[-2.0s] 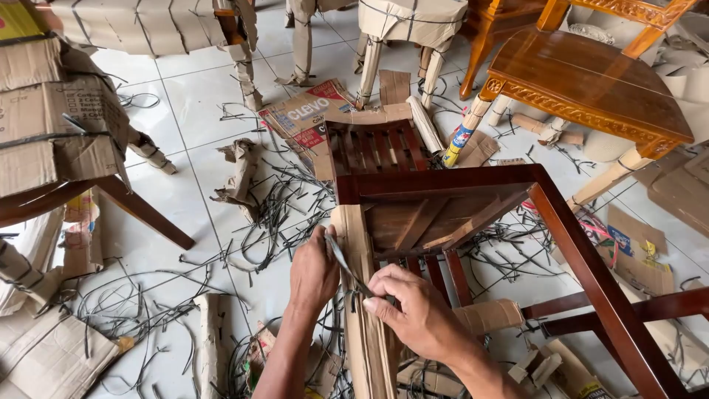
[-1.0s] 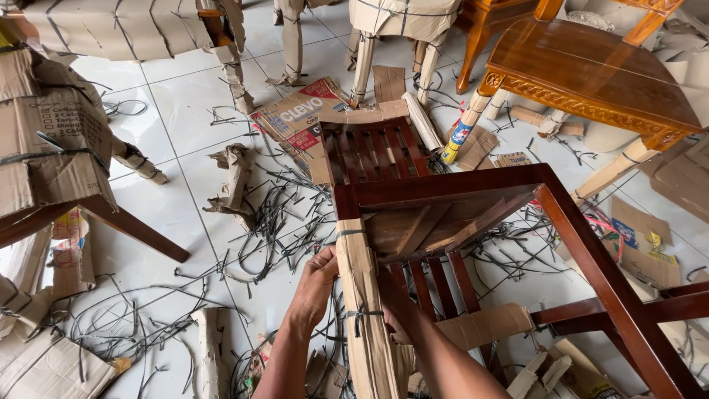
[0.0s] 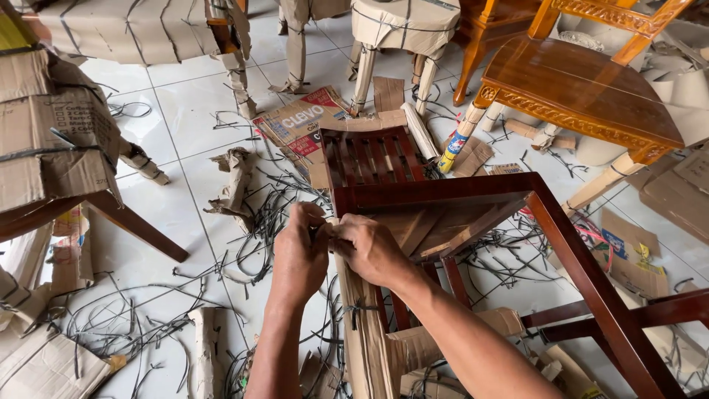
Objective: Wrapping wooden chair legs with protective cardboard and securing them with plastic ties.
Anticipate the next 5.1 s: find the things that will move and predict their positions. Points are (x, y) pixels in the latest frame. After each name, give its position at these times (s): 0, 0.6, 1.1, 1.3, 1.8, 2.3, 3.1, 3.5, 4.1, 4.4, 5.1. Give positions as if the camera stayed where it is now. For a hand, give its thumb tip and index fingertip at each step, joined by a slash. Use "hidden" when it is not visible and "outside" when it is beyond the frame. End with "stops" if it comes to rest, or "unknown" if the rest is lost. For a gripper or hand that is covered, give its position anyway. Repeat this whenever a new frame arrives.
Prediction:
black plastic tie strip: (332, 228) (340, 229) (353, 231) (350, 229) (351, 239) (361, 229) (351, 225) (346, 223) (346, 225) (344, 233) (347, 232)
left hand: (323, 232)/(319, 214) (332, 245)/(333, 239) (347, 233)/(343, 228) (347, 226)/(346, 227) (357, 244)/(351, 246) (352, 232)/(351, 241) (351, 242)/(352, 234) (347, 236)/(345, 233) (347, 235)/(345, 234) (343, 238)/(343, 231) (328, 238)/(335, 252)
right hand: (327, 244)/(325, 244) (337, 218)/(333, 229) (355, 219)/(357, 226) (353, 227)/(357, 232) (348, 229)/(348, 231) (379, 230)/(373, 232) (358, 234)/(360, 221) (356, 232)/(348, 220) (359, 232)/(351, 228) (353, 234)/(354, 241) (370, 212)/(375, 226)

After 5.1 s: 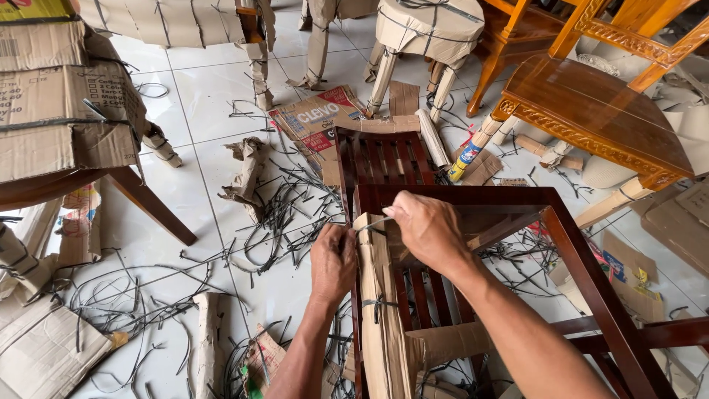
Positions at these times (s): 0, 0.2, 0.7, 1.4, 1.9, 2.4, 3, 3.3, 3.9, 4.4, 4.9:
black plastic tie strip: (369, 226) (374, 231) (374, 230) (376, 231) (361, 215) (360, 226) (357, 228) (353, 222) (346, 240) (345, 242) (351, 240)
left hand: (348, 231)/(354, 245) (349, 235)/(352, 248) (346, 215)/(363, 230) (358, 219)/(363, 231) (359, 227)/(365, 234) (360, 217)/(362, 224) (357, 234)/(354, 226) (358, 233)/(358, 226) (355, 233)/(357, 228) (358, 231)/(357, 229) (351, 235)/(355, 229)
right hand: (394, 208)/(398, 222) (407, 230)/(408, 243) (398, 220)/(394, 233) (413, 199)/(408, 216) (353, 233)/(351, 241) (371, 226)/(372, 229) (372, 228)/(368, 226) (371, 225)/(363, 212) (371, 227)/(354, 220) (367, 230)/(360, 225) (367, 228)/(362, 222)

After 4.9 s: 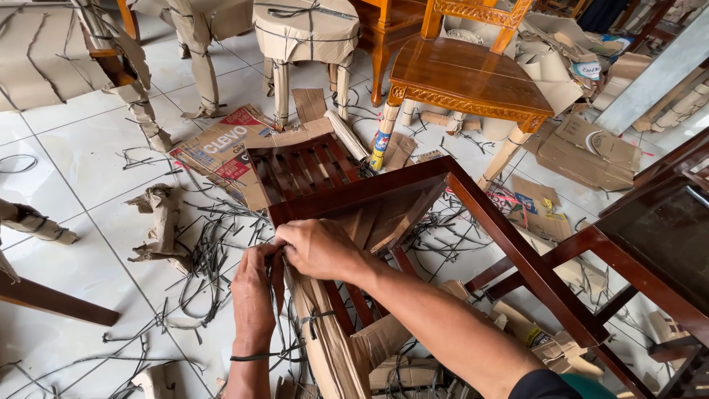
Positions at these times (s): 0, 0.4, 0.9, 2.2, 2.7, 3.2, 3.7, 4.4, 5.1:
black plastic tie strip: (275, 264) (273, 262) (279, 262) (290, 252) (290, 252) (290, 252) (290, 252) (286, 253) (281, 256)
red utility knife: hidden hidden hidden hidden outside outside outside (478, 360) (398, 298)
left hand: (275, 259)/(276, 252) (274, 266)/(273, 252) (278, 259)/(275, 253) (252, 285)/(243, 275) (259, 308)/(258, 328) (264, 309)/(260, 313) (282, 259)/(259, 238) (282, 241)/(272, 252) (271, 247)/(261, 249)
right hand: (288, 247)/(280, 243) (291, 237)/(284, 246) (288, 241)/(283, 241) (359, 272)/(359, 280) outside outside outside (486, 375)/(484, 375) (412, 315)/(407, 297)

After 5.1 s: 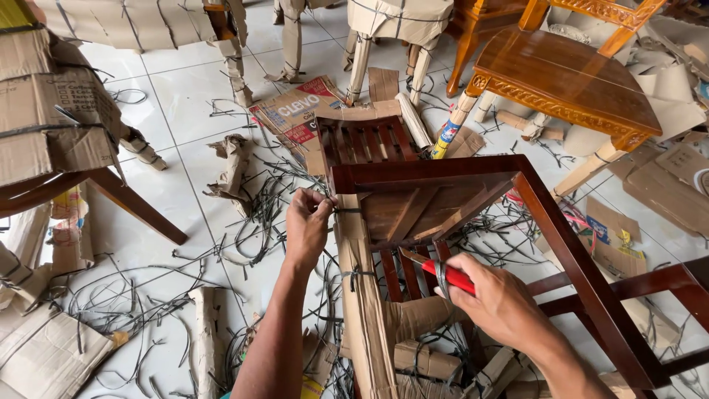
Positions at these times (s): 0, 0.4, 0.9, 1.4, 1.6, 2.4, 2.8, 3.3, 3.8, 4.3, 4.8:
dark red wooden chair: (430, 222) (430, 222) (430, 222) (430, 222) (430, 222) (430, 222) (455, 242) (449, 239) (449, 244) (441, 244) (443, 244)
black plastic tie strip: (338, 209) (336, 211) (335, 210) (332, 209) (332, 208) (354, 212) stops
red utility knife: (443, 273) (393, 231) (354, 224) (343, 211) (352, 206) (460, 392) outside outside outside stops
left hand: (330, 199)/(322, 199) (327, 216)/(335, 209) (320, 216)/(321, 219) (319, 211)/(321, 218) (318, 211)/(320, 218) (361, 264)/(325, 240) (391, 324)/(348, 303) (393, 340)/(343, 300) (401, 344)/(356, 309) (364, 326)/(365, 357) (368, 330)/(379, 347)
right hand: (451, 295)/(450, 278) (405, 248)/(401, 226) (382, 232)/(374, 222) (365, 215)/(356, 208) (378, 211)/(367, 206) (444, 394)/(443, 395) outside outside (400, 327)/(380, 313) (369, 345)/(375, 354) (377, 346)/(373, 356)

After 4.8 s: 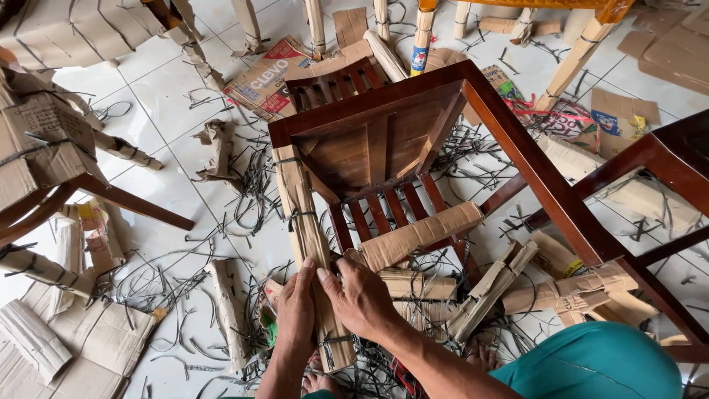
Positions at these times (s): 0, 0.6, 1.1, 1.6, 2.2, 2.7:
dark red wooden chair: (385, 172) (383, 173) (354, 181) (329, 186) (329, 185) (324, 194)
left hand: (309, 261)/(328, 274) (302, 261)/(321, 272) (228, 252)/(251, 271) (179, 247)/(202, 261) (184, 243)/(179, 275) (176, 260)/(182, 284)
right hand: (322, 273)/(329, 284) (475, 216)/(483, 198) (495, 251)/(495, 239) (438, 272)/(443, 246) (487, 248)/(463, 266) (354, 290)/(369, 262)

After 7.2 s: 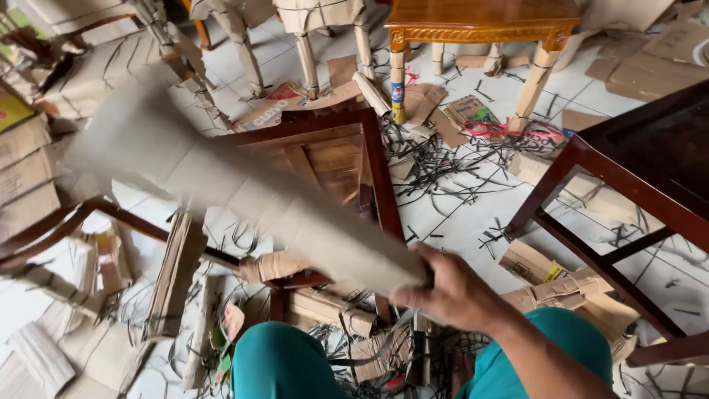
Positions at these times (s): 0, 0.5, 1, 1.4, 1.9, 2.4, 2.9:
pale folded cardboard sleeve: (249, 194) (294, 231) (287, 210) (381, 190) (384, 204) stops
left hand: (88, 283)/(115, 255) (319, 275)/(317, 264) (293, 231)/(314, 224) (381, 182)/(375, 188) (381, 206)/(362, 206) (399, 224)/(401, 233) (394, 222)/(395, 231)
right hand: (395, 304)/(387, 271) (371, 344)/(364, 317) (427, 321)/(427, 333) (423, 262)/(413, 241) (413, 259)/(436, 248) (411, 258)/(415, 247) (413, 261)/(409, 261)

